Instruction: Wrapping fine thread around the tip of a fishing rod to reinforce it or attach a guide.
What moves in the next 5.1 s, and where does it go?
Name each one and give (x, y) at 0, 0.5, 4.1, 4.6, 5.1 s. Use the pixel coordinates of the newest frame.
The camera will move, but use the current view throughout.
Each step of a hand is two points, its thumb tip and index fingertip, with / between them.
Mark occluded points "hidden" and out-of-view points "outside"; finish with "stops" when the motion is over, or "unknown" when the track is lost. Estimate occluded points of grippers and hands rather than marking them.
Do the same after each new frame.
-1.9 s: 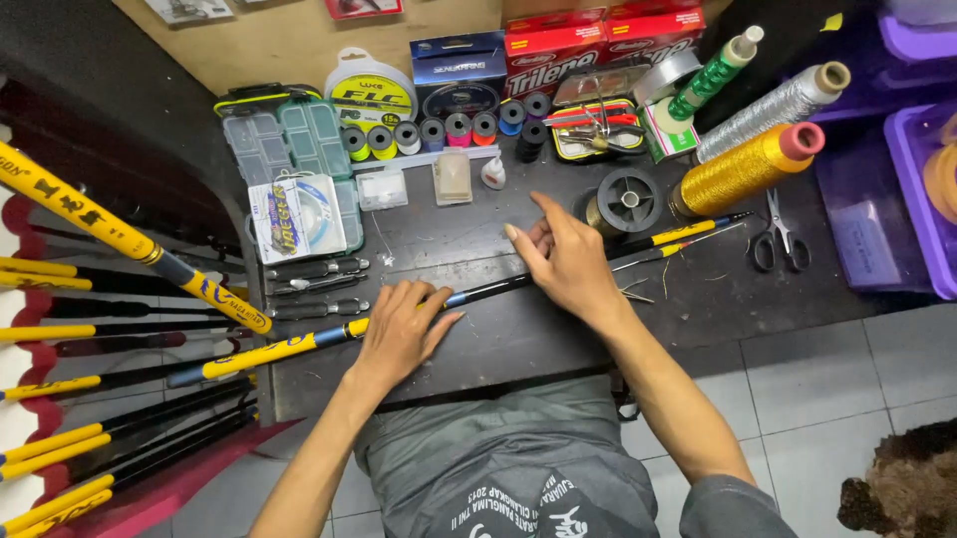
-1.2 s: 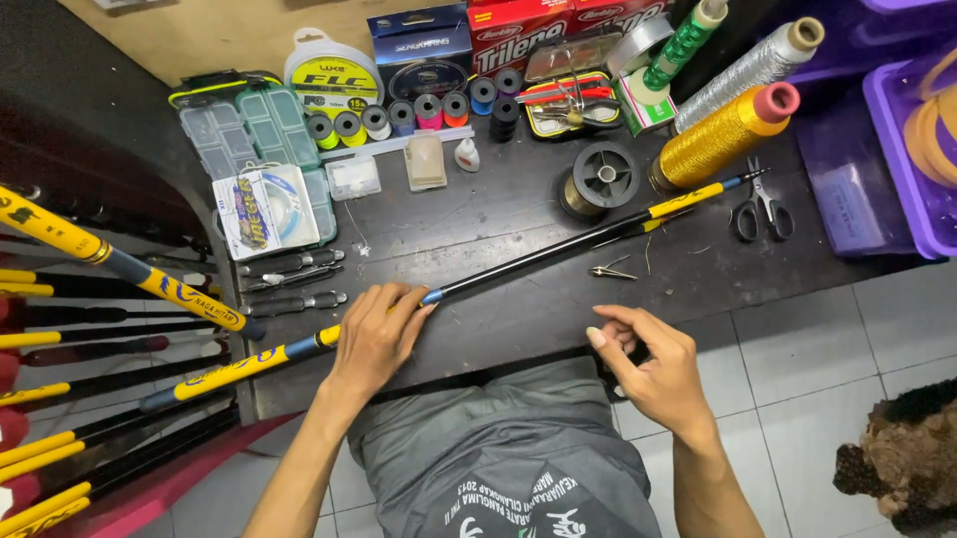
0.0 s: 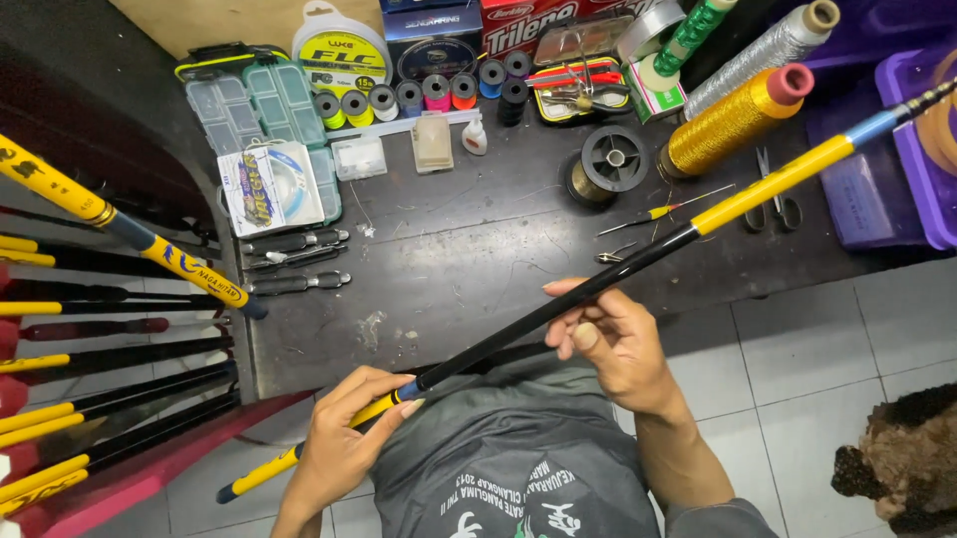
yellow and black telescopic fishing rod: (546, 314) (522, 242) (404, 310) (408, 310) (424, 312)
left hand: (412, 405)/(415, 380) (392, 372)/(423, 341) (415, 328)/(430, 298) (418, 327)/(432, 297) (433, 325)/(451, 294)
right hand: (574, 329)/(551, 292) (534, 217)/(508, 233) unknown

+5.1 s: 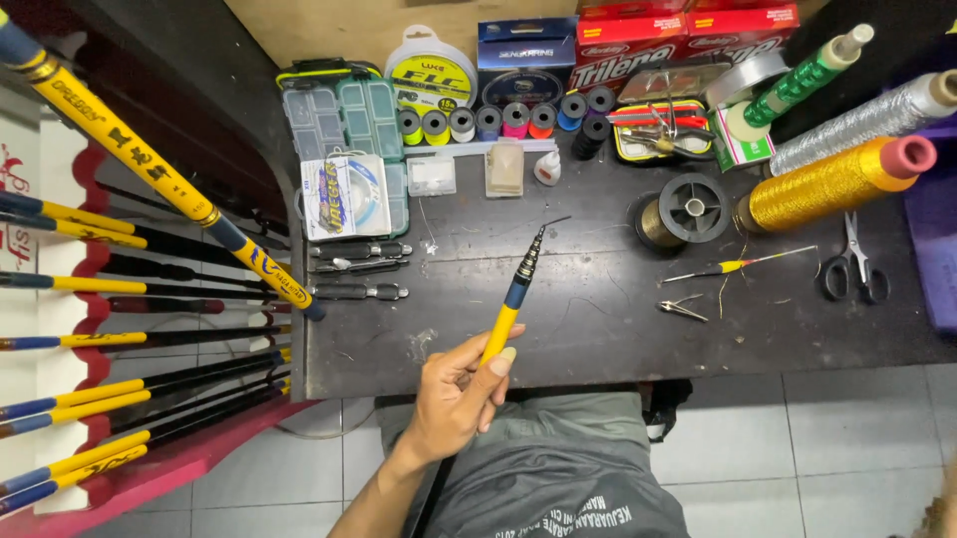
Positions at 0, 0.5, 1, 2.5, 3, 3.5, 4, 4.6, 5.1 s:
yellow and black telescopic fishing rod: (495, 344) (512, 326) (500, 329) (448, 351) (492, 330) (562, 378) (608, 383) (407, 373) (359, 349)
left hand: (504, 359)/(523, 329) (517, 339)/(543, 320) (506, 342)/(527, 333) (457, 360)/(450, 406) (507, 337)/(490, 387) (579, 384)/(587, 387) (623, 389)/(610, 414) (410, 390)/(414, 430) (356, 360)/(370, 403)
right hand: (940, 337)/(910, 342) (595, 301)/(581, 294) (544, 323)/(532, 312) (628, 331)/(650, 369) (654, 328)/(647, 317) (605, 350)/(565, 347) (652, 326)/(614, 358) (363, 205)/(348, 186) (322, 165)/(318, 171)

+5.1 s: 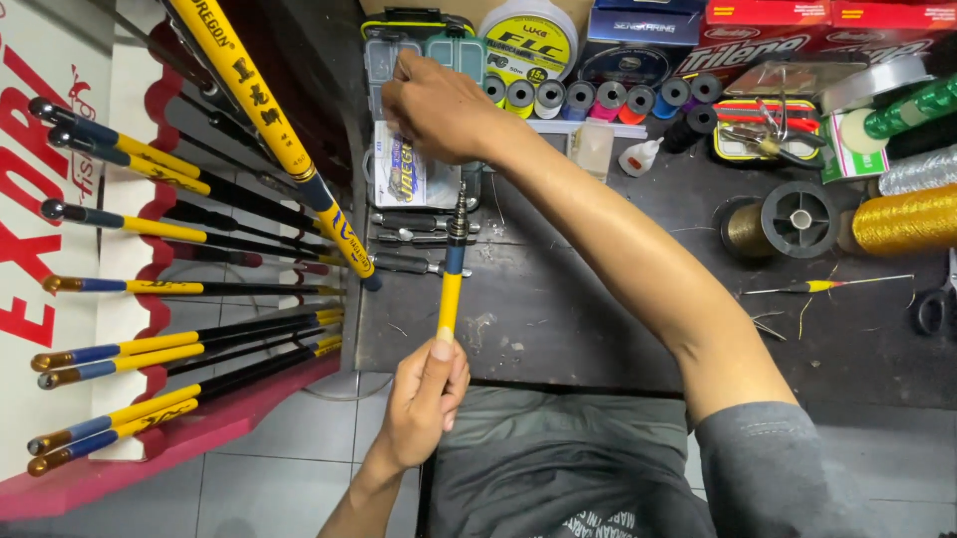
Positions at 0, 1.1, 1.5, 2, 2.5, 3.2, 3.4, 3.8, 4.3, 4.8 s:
yellow and black telescopic fishing rod: (446, 329) (453, 259) (473, 260) (585, 288) (535, 279) (488, 279) (497, 293) (559, 301) (567, 279) (554, 275)
left hand: (444, 341)/(452, 387) (514, 228)/(523, 223) (545, 225)/(559, 203) (671, 274)/(626, 328) (595, 259)/(568, 310) (541, 263)/(524, 311) (553, 275)/(563, 308) (623, 285)/(598, 335) (634, 257)/(615, 308) (626, 268)/(589, 312)
right hand: (409, 122)/(404, 127) (633, 181)/(617, 154) (711, 244)/(688, 203) (729, 255)/(712, 235) (799, 368)/(791, 379) (901, 477)/(885, 498) (874, 470)/(868, 491) (837, 439)/(815, 404) (730, 270)/(706, 283) outside

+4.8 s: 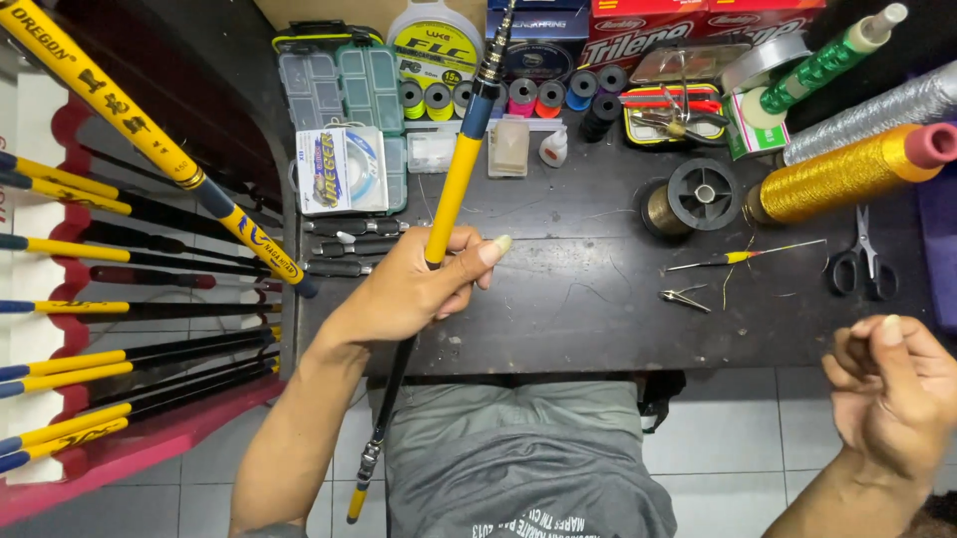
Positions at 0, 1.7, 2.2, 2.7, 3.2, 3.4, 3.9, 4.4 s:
yellow and black telescopic fishing rod: (435, 257) (420, 243) (466, 263) (469, 275) (421, 258) (410, 256) (399, 254) (440, 266)
left hand: (498, 245)/(476, 291) (473, 223)/(470, 264) (516, 246)/(508, 287) (516, 260)/(509, 297) (474, 239)/(471, 276) (463, 234)/(461, 272) (455, 229)/(439, 274) (491, 250)/(474, 290)

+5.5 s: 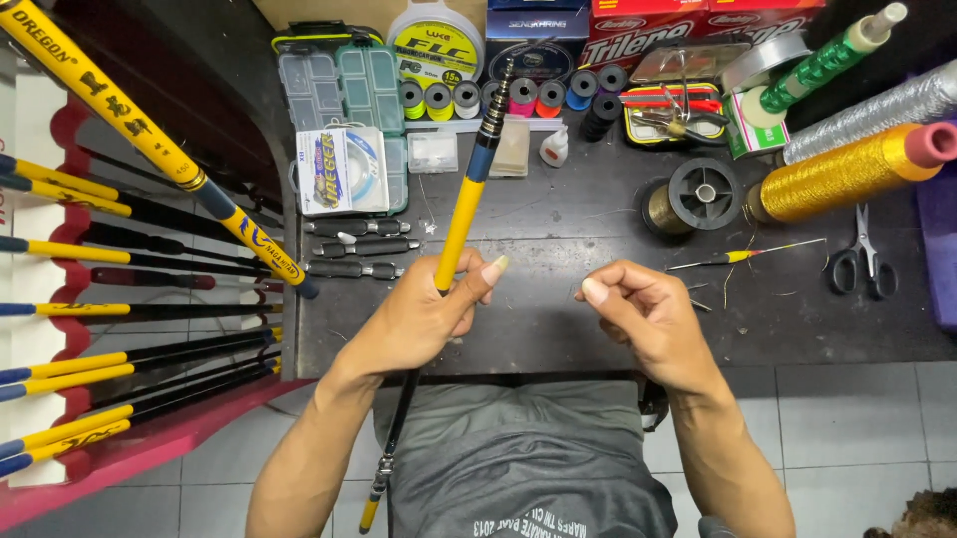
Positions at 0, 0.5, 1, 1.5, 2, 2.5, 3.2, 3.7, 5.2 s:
yellow and black telescopic fishing rod: (443, 284) (431, 281) (439, 284) (436, 280) (442, 286) (474, 324) (502, 341) (533, 309) (526, 290)
left hand: (493, 265)/(486, 301) (480, 262)/(475, 300) (490, 262)/(485, 302) (486, 261)/(479, 298) (490, 267)/(482, 303) (518, 311)/(505, 344) (538, 343)/(535, 358) (530, 283)/(548, 244) (562, 268)/(560, 239)
right hand: (592, 287)/(579, 295) (595, 296)/(586, 284) (527, 282)/(489, 267) (545, 286)/(523, 258) (546, 281)/(533, 288) (557, 257)/(547, 229) (544, 280)/(547, 304) (563, 271)/(573, 300) (608, 233)/(611, 232)

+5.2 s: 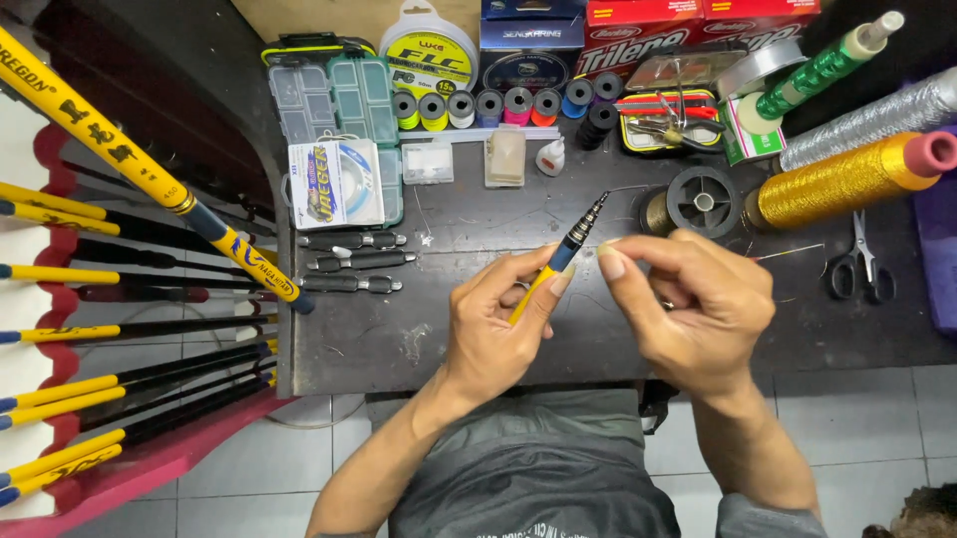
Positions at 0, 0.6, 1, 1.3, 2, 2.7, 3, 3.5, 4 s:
yellow and black telescopic fishing rod: (525, 306) (530, 317) (536, 317) (537, 317) (531, 290) (510, 330) (521, 329) (540, 312) (570, 279)
left hand: (561, 283)/(558, 254) (569, 284)/(565, 249) (575, 280)/(572, 243) (573, 284)/(575, 246) (546, 277)/(553, 238) (536, 285)/(563, 254) (552, 284)/(579, 256) (591, 290)/(566, 229) (585, 261)/(592, 254)
right hand: (608, 250)/(612, 249) (597, 270)/(594, 275) (601, 271)/(601, 276) (601, 271)/(602, 272) (599, 298)/(629, 230) (586, 277)/(575, 237) (586, 272)/(580, 242) (602, 248)/(597, 231) (604, 255)/(600, 241)

